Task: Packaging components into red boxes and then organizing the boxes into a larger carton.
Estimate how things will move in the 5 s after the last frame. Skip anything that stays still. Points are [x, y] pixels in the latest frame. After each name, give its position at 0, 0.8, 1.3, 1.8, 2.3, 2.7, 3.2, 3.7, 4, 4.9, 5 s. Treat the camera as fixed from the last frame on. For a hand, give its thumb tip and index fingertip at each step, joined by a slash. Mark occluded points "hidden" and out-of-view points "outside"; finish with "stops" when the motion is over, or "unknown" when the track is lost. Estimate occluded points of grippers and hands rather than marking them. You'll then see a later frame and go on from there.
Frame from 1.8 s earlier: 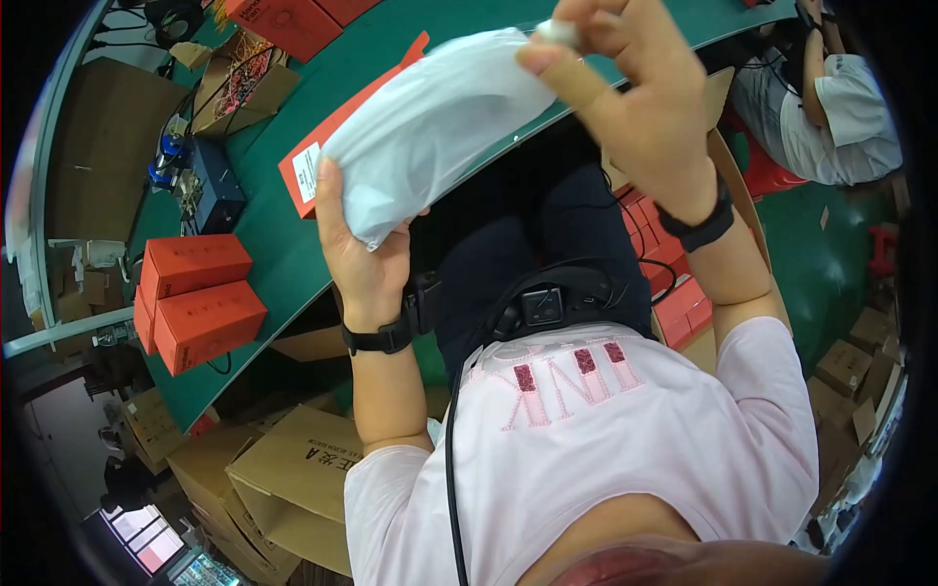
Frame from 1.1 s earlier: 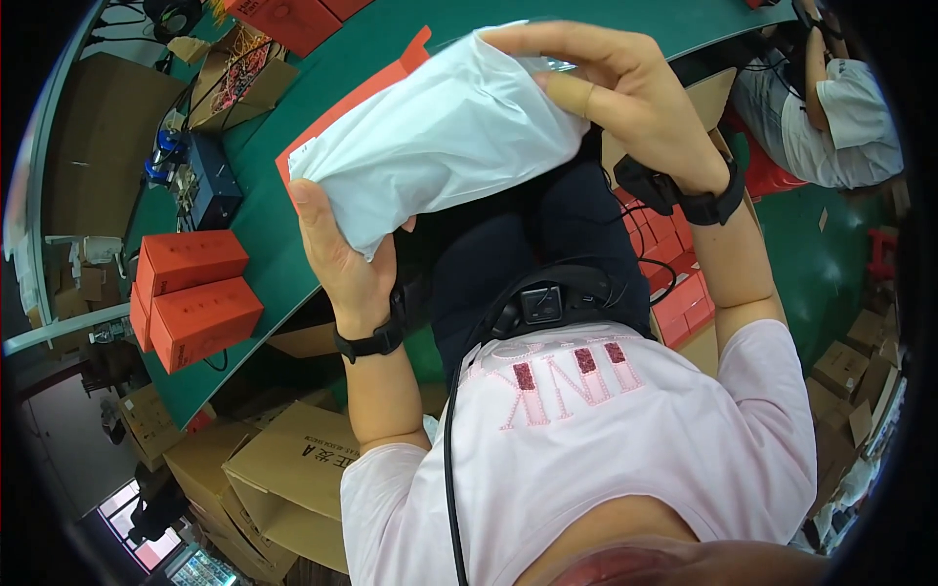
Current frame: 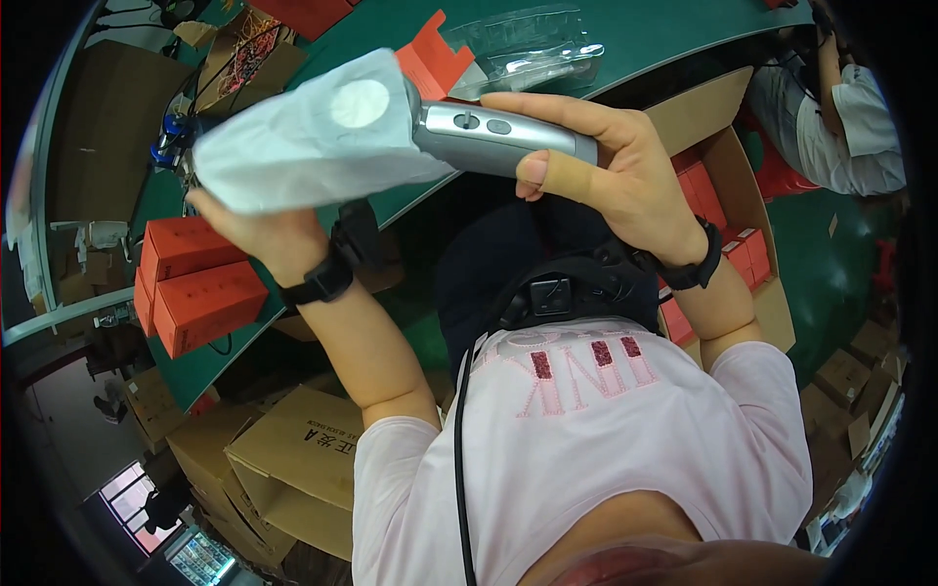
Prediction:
red product box: [429, 62] [429, 62] [429, 62] [429, 62] [429, 62] [429, 62] [429, 62] [340, 133] [341, 127] [355, 113] [355, 111]
white protective bag: [315, 139] [358, 101] [346, 101] [410, 28] [489, 37] [449, 86] [630, 143] [513, 35] [482, 60] [475, 53] [474, 48]
clear plastic tray: [531, 51] [531, 51] [531, 51] [531, 51] [531, 51] [531, 51] [531, 51] [531, 51] [531, 51] [516, 68] [519, 63]
left hand: [178, 201]/[224, 120] [308, 95]/[343, 61] [282, 103]/[321, 57] [573, 110]/[534, 60] [474, 36]/[490, 19] [404, 57]/[446, 35] [641, 245]/[633, 194] [442, 85]/[392, 45] [429, 86]/[394, 48] [461, 120]/[400, 37] [460, 118]/[402, 38]
right hand: [521, 172]/[487, 114] [502, 163]/[483, 114] [509, 208]/[489, 121] [544, 91]/[516, 48] [606, 77]/[638, 4] [574, 130]/[556, 85] [647, 255]/[623, 153] [550, 48]/outside [524, 79]/[488, 22] [493, 37]/[506, 48] [496, 25]/[496, 45]

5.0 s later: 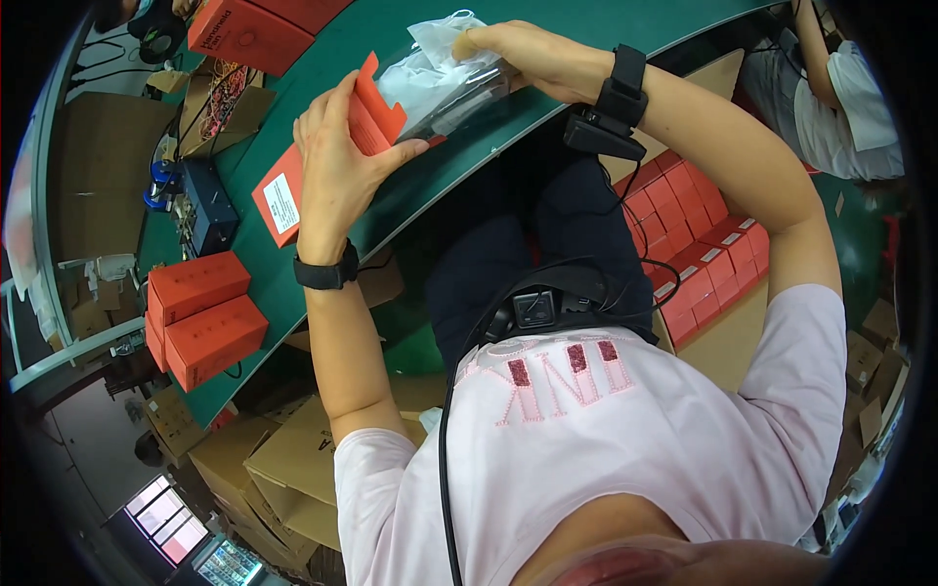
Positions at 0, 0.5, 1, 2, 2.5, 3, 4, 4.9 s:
red product box: [315, 161] [318, 107] [438, 104] [407, 124] [398, 137] [379, 123] [380, 102] [394, 80]
white protective bag: [429, 73] [386, 54] [300, 60] [349, 62] [342, 63] [390, 59] hidden hidden
clear plastic tray: [462, 97] [397, 48] [218, 61] [330, 75] [301, 92] [274, 110] [308, 56] hidden
left hand: [423, 149]/[355, 74] [416, 123]/[330, 44] [441, 104]/[353, 33] [372, 60]/outside [388, 82]/[354, 6] [442, 105]/outside [379, 50]/outside [483, 89]/[378, 13]
right hand: [445, 48]/[455, 63] [425, 11]/[396, 34] [377, 5]/outside [472, 83]/[445, 16] [462, 146]/[470, 68] [449, 82]/[494, 31] [459, 47]/[439, 26] [419, 29]/outside

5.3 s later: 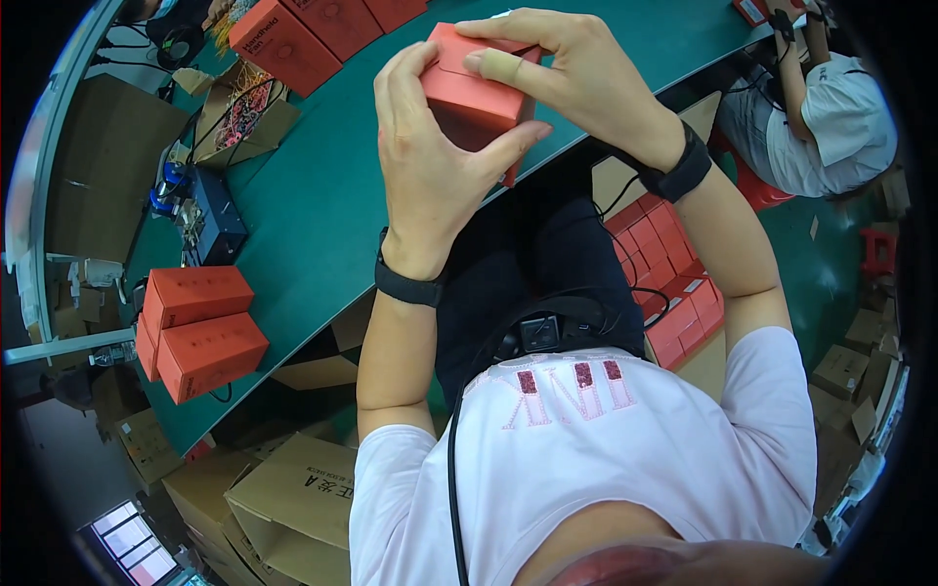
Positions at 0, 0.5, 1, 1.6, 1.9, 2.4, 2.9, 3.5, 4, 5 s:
red product box: [475, 95] [474, 99] [465, 102] outside outside [274, 54] [274, 54] hidden hidden hidden
red product box: [199, 293] [199, 293] [199, 293] [199, 293] [199, 293] [199, 293] [207, 255] [379, 129] [412, 145] [497, 126]
left hand: [533, 130]/[436, 45] [538, 139]/[438, 55] [503, 135]/[383, 58] [317, 191]/[375, 157] [403, 251]/[405, 214] [392, 288]/[387, 260] [313, 319]/[337, 273] [422, 196]/[302, 135] [493, 175]/[372, 141] [548, 171]/[429, 114]
right hand: [476, 67]/[466, 30] [487, 54]/[471, 27] [498, 108]/[458, 39] outside outside [225, 120]/[178, 55] [183, 258]/[170, 203] [532, 127]/[514, 26] [469, 139]/[463, 83] [522, 119]/[537, 75]

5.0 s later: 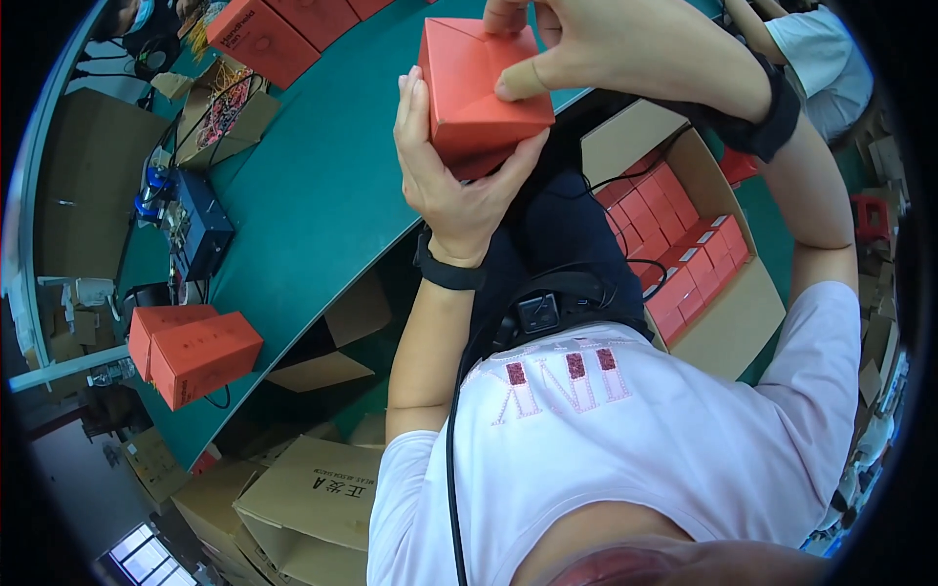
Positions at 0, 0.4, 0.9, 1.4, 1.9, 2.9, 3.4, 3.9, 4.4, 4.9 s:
red product box: [484, 91] [518, 101] [560, 127] [543, 115] [455, 156] [401, 155] [371, 114] [350, 131] [344, 138] [410, 89]
white protective bag: hidden hidden hidden hidden hidden hidden [474, 79] [473, 88] [480, 51] [527, 10]
clear plastic tray: hidden hidden hidden hidden hidden [435, 119] [500, 80] [499, 97] [528, 87] [528, 87]
left hand: [539, 133]/[415, 77] [559, 183]/[496, 13] [584, 191]/[603, 72] [563, 167]/[566, 63] [452, 193]/[468, 112] [431, 182]/[433, 93] [433, 122]/[432, 63] [460, 115]/[427, 75] [469, 100]/[417, 65] [387, 45]/[321, 21]
right hand: [512, 70]/[523, 32] [556, 109]/[574, 62] [623, 147]/[626, 90] [627, 118]/[626, 71] [533, 131]/[521, 125] [441, 147]/[421, 113] [508, 37]/[501, 34] [506, 49]/[511, 49] outside outside

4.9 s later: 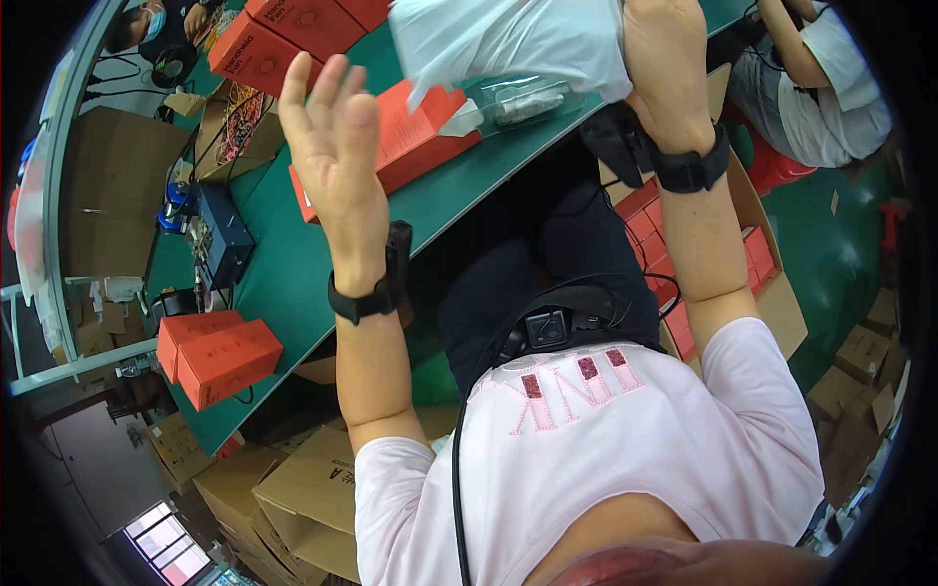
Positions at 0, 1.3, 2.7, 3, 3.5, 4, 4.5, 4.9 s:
white protective bag: [506, 37] [424, 184] [381, 189] [390, 178] [386, 172] [423, 142] [461, 130] [464, 124]
gray handheld fan: hidden hidden [466, 245] [467, 212] [470, 215] [448, 153] hidden hidden
left hand: [361, 89]/[303, 57] [316, 228]/[325, 187] [326, 173]/[365, 139] [320, 171]/[352, 139] [298, 177]/[336, 130] [509, 172]/[439, 122] [421, 121]/[462, 87] [372, 122]/[439, 74]
right hand: outside [559, 194]/[508, 172] [466, 264]/[455, 212] [485, 227]/[469, 180] [499, 237]/[476, 158] [503, 177]/[500, 75] [577, 97]/[539, 81] [572, 11]/[559, 7]

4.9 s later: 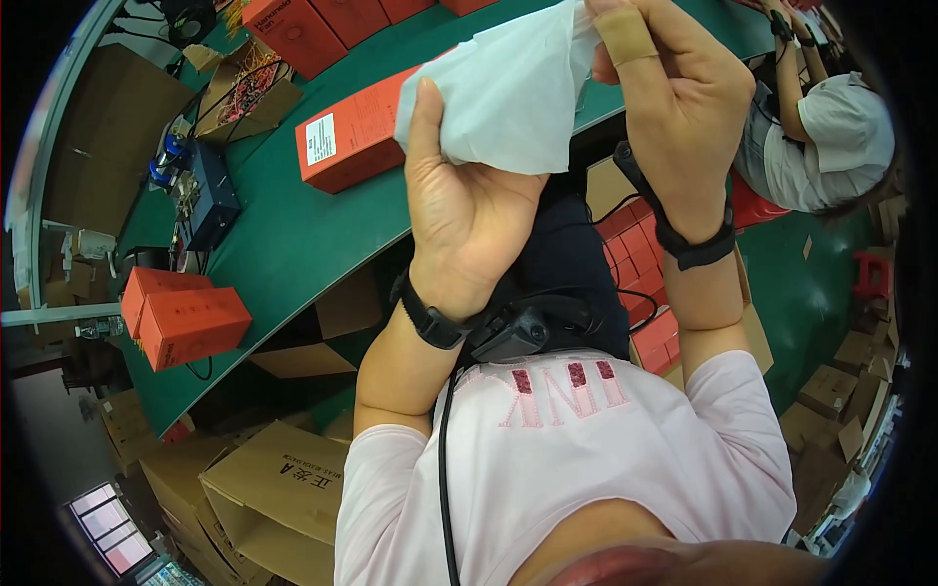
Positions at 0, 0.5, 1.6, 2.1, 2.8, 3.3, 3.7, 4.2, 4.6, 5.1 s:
red product box: [356, 135] [356, 135] [356, 133] [348, 132] [343, 136] [337, 134] [359, 85] [387, 110] [380, 110] [369, 107]
white protective bag: [498, 95] [445, 105] [525, 54] [491, 78] [489, 74] [478, 88] [497, 99] [481, 191] [471, 211] [476, 171]
clear plastic tray: [538, 109] [538, 109] [538, 109] [538, 109] [524, 86] [507, 91] [532, 63] [489, 191] [484, 202] [490, 166]
left hand: [416, 79]/[477, 56] [469, 124]/[493, 96] [463, 86]/[435, 65] [440, 87]/[423, 61] [441, 72]/[423, 46] [429, 79]/[418, 52] [432, 121]/[418, 54] [401, 204]/[394, 145] [415, 167]/[434, 128] [450, 104]/[441, 110]
right hand: [609, 19]/[598, 15] [557, 186]/[552, 154] [574, 67]/[584, 34] [515, 113]/[502, 30] [511, 37]/[524, 54] [503, 67]/[497, 79] [535, 101]/[515, 69] [499, 226]/[508, 192] [495, 235]/[506, 211] [489, 188]/[467, 141]

